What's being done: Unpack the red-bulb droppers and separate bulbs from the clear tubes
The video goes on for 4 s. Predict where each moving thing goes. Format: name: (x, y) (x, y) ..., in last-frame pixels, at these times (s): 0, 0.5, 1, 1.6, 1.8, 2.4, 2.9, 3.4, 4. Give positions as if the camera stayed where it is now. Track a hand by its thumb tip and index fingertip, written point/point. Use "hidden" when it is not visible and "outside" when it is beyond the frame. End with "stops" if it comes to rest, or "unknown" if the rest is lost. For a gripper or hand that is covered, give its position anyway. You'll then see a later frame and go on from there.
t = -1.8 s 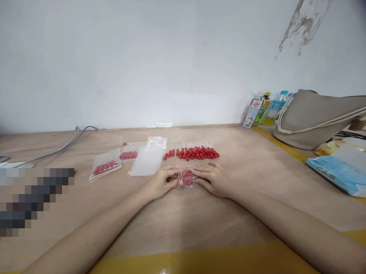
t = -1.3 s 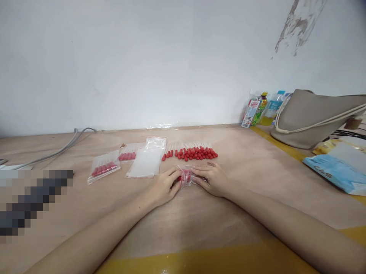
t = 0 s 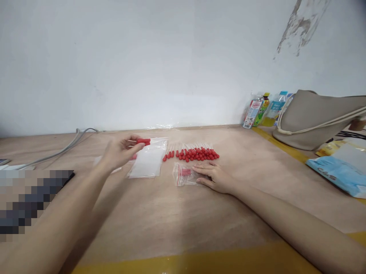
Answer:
bunch of red-bulb droppers: (150, 142) (174, 149) (175, 150) (173, 148) (173, 147) (173, 147) (173, 147) (173, 147) hidden
bunch of red-bulb droppers: (189, 173) (189, 173) (189, 173) (189, 173) (189, 173) (189, 173) (179, 174) (160, 142) (167, 152)
left hand: (146, 145)/(145, 142) (178, 153)/(176, 151) (178, 153)/(179, 152) (175, 152)/(175, 152) (172, 163)/(174, 164) (181, 178)/(180, 177) (173, 175)/(175, 173) (158, 147)/(160, 146) (169, 154)/(163, 152)

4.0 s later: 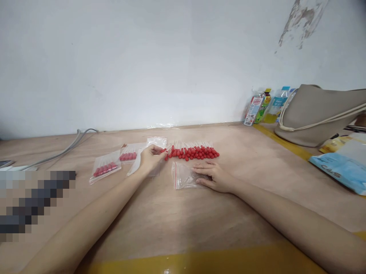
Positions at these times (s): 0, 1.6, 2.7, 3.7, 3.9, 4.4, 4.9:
clear zip bag: (188, 176) (179, 175) (139, 169) stops
clear zip bag: (105, 166) (105, 166) (107, 150) (186, 180) (188, 177) (189, 176) (188, 180)
left hand: (169, 153)/(163, 151) (161, 167)/(162, 155) (106, 155)/(103, 149) (181, 177)/(173, 165) (182, 177)/(173, 165) (184, 173)/(178, 168) (186, 176)/(182, 170)
right hand: (198, 182)/(191, 171) (199, 185)/(192, 171) (199, 180)/(194, 172) (198, 182)/(191, 172) (198, 181)/(193, 170) (193, 174)/(187, 171) (183, 169)/(181, 172)

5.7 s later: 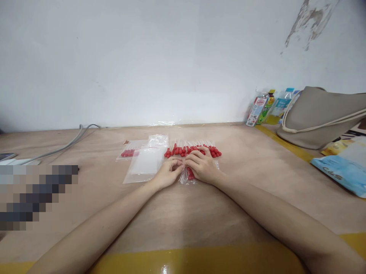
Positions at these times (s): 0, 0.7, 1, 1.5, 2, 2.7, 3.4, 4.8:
left hand: (185, 166)/(186, 168) (182, 166)/(184, 170) (177, 165)/(178, 171) (178, 169)/(180, 168) (187, 175)/(192, 165) (190, 182)/(193, 178) (188, 178)/(191, 172) (188, 182)/(193, 175)
right hand: (189, 163)/(186, 166) (187, 164)/(184, 167) (189, 166)/(184, 170) (198, 176)/(198, 170) (201, 177)/(198, 168) stops

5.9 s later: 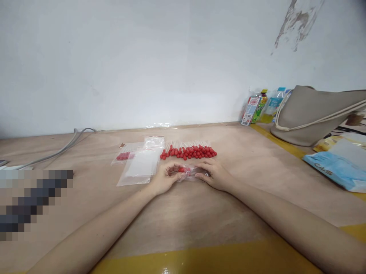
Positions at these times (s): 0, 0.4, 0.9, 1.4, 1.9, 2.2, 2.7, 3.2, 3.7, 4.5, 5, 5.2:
clear zip bag: (191, 174) (189, 172) (187, 172) (187, 171) (187, 172) (187, 172) (187, 173) (187, 172) (186, 173) (186, 174) (184, 176) (184, 176)
bunch of red-bulb droppers: (182, 170) (181, 169) (177, 166) (142, 142) (168, 148) (167, 148) (166, 149) (164, 149) (173, 147) hidden hidden hidden
left hand: (186, 174)/(186, 169) (182, 172)/(181, 167) (177, 167)/(175, 164) (138, 142)/(137, 140) (167, 145)/(170, 144) (168, 152)/(171, 145) (169, 152)/(170, 146) (166, 151)/(165, 150) (178, 146)/(177, 147) (180, 174)/(175, 170) (173, 171)/(176, 170) (181, 178)/(181, 173)

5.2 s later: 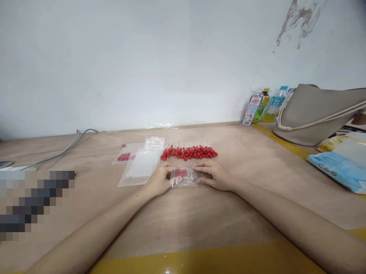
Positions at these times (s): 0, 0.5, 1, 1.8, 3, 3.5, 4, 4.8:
clear zip bag: (185, 177) (186, 175) (184, 175) (184, 175) (134, 173) stops
clear zip bag: (126, 153) (126, 153) (126, 153) (126, 153) (129, 151) (114, 130) (186, 186) (186, 178)
bunch of red-bulb droppers: (184, 174) (181, 171) (156, 134) (168, 150) hidden hidden hidden hidden
left hand: (182, 179)/(181, 174) (175, 173)/(174, 170) (152, 139)/(154, 136) (173, 168)/(168, 163) (127, 150)/(122, 149) (116, 135)/(111, 134) (187, 178)/(185, 171) (181, 177)/(178, 170)
right hand: (198, 182)/(192, 169) (198, 182)/(192, 168) (199, 182)/(192, 169) (198, 181)/(192, 169) (200, 181)/(194, 170) (199, 181)/(194, 169) (199, 184)/(193, 169) (191, 179)/(185, 174)

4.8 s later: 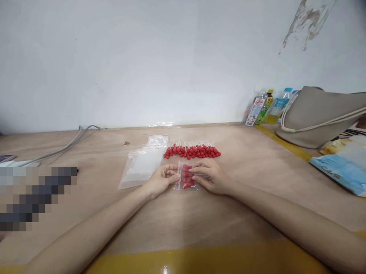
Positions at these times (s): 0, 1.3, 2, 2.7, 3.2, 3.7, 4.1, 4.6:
clear zip bag: (190, 177) (195, 185) (195, 186) (193, 181) (192, 177) stops
left hand: (184, 175)/(180, 169) (184, 173)/(179, 181) (180, 175)/(185, 174) (175, 175)/(175, 176) (181, 174)/(186, 171) (185, 179)/(189, 175) (188, 182)/(192, 176) (177, 175)/(187, 171)
right hand: (195, 178)/(189, 172) (185, 171)/(183, 174) (185, 172)/(183, 177) (198, 182)/(198, 174) (200, 178)/(198, 170) stops

